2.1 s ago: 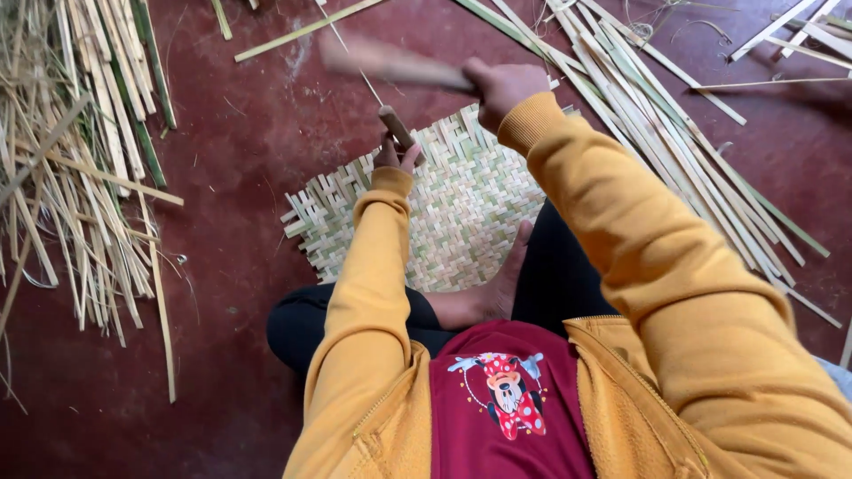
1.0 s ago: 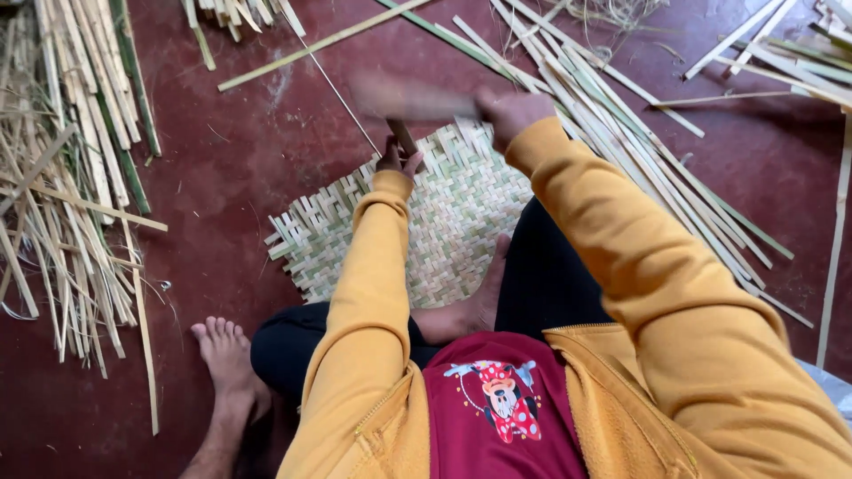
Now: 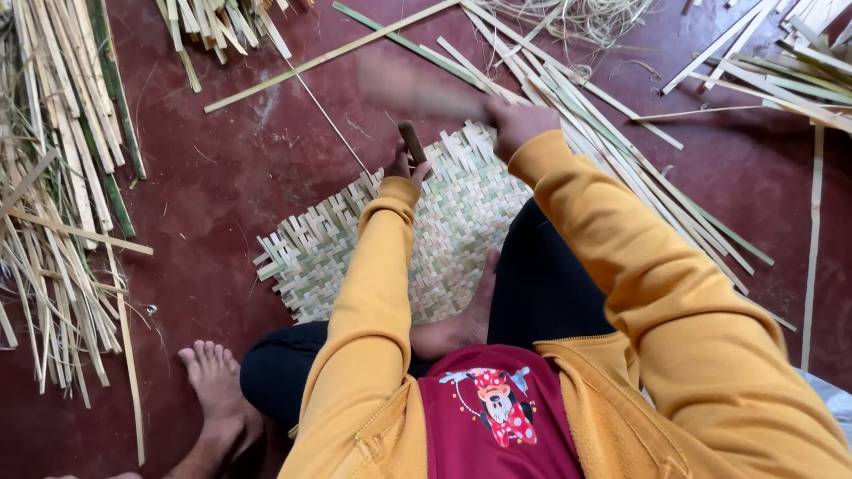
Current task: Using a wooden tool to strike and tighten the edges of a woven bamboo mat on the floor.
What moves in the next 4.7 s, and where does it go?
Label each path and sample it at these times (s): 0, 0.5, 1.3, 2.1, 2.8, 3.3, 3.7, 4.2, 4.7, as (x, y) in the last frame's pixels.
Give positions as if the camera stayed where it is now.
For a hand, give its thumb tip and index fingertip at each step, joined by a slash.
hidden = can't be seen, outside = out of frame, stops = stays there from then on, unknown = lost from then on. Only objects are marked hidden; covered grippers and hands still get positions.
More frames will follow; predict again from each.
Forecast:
long flat wooden mallet: (429, 94) (601, 50) (534, 130) (526, 141) (515, 139) (516, 137) (514, 144) stops
short wooden stick: (413, 144) (415, 143) (427, 221) (458, 235) stops
left hand: (429, 167)/(407, 144) (433, 140)/(411, 140) (430, 198)/(414, 198) (481, 164)/(461, 149) (487, 156)/(471, 145) (485, 173)/(468, 149) (456, 191)/(440, 163) (461, 186)/(443, 174) (444, 190)/(421, 163)
right hand: (500, 133)/(491, 120) (568, 127)/(588, 108) (537, 185)/(559, 154) (535, 198)/(556, 168) (528, 193)/(547, 163) (530, 193)/(548, 164) (531, 194)/(548, 164) (529, 197)/(544, 166) (528, 190)/(542, 159)

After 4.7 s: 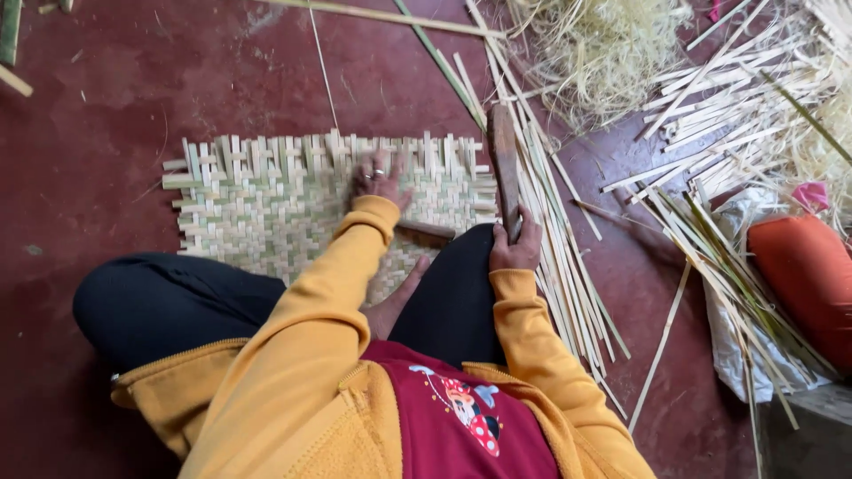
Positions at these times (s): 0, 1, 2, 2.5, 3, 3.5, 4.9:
long flat wooden mallet: (505, 173) (380, 246) stops
left hand: (410, 190)/(400, 153) (326, 240)/(303, 194) (349, 175)/(358, 172) (318, 215)/(322, 161) (323, 237)/(303, 178) (322, 248)/(306, 178) (307, 231)/(306, 167)
right hand: (494, 223)/(518, 202) (391, 182)/(382, 160) (383, 186)/(376, 170) (431, 182)/(427, 152) (452, 184)/(435, 154) (452, 182)/(438, 157) (412, 155)/(416, 149)

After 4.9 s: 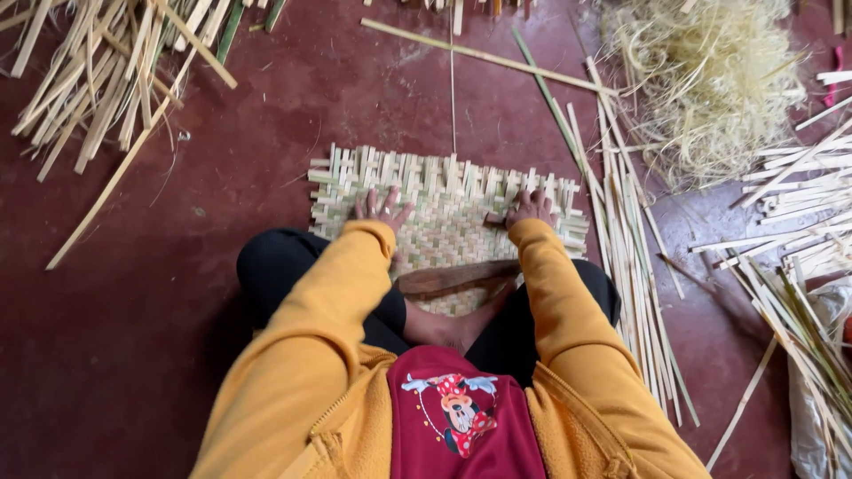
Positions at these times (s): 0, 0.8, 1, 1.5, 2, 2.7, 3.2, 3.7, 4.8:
left hand: (399, 259)/(410, 200) (389, 206)/(380, 168) (387, 207)/(379, 167) (410, 206)/(411, 169) (416, 200)/(412, 179) (430, 204)/(425, 171) (482, 219)/(487, 190) (477, 213)/(490, 187) (495, 212)/(479, 205)
right hand: (514, 207)/(518, 202) (433, 221)/(447, 191) (437, 222)/(447, 187) (432, 216)/(439, 177) (431, 218)/(440, 180) (503, 205)/(507, 179) (515, 212)/(529, 183) (514, 221)/(522, 191) (516, 238)/(517, 200)

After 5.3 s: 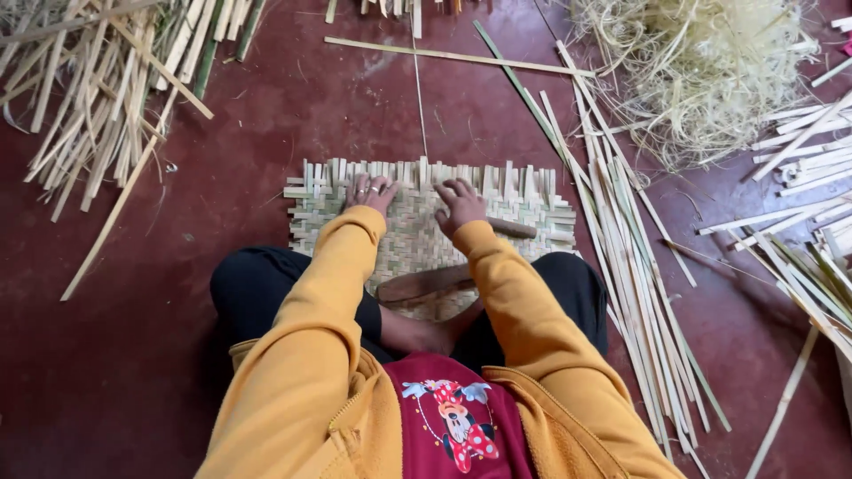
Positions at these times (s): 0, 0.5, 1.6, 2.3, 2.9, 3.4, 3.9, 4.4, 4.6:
left hand: (382, 216)/(400, 181) (383, 208)/(411, 173) (353, 196)/(366, 179) (357, 187)/(367, 189) (336, 196)/(340, 182) (329, 188)/(333, 180) (389, 235)/(394, 216) (475, 206)/(479, 182) (477, 202)/(483, 177)
right hand: (440, 216)/(435, 186) (412, 212)/(416, 183) (397, 211)/(395, 186) (405, 213)/(394, 186) (446, 254)/(450, 217) (445, 275)/(453, 238) (450, 255)/(455, 240) (513, 203)/(510, 180) (495, 205)/(498, 174)

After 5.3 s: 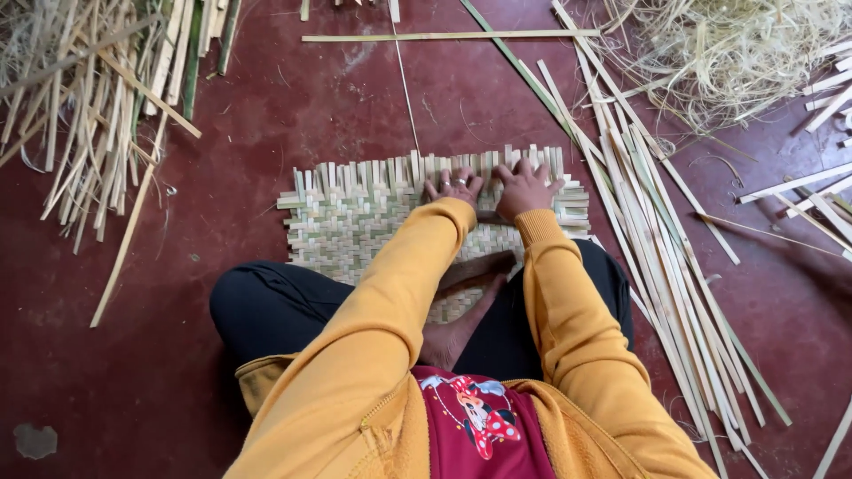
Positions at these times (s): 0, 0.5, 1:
left hand: (461, 212)/(475, 188) (349, 213)/(339, 172) (317, 222)/(330, 178)
right hand: (509, 203)/(496, 173) (465, 211)/(463, 182) (462, 211)/(454, 181)

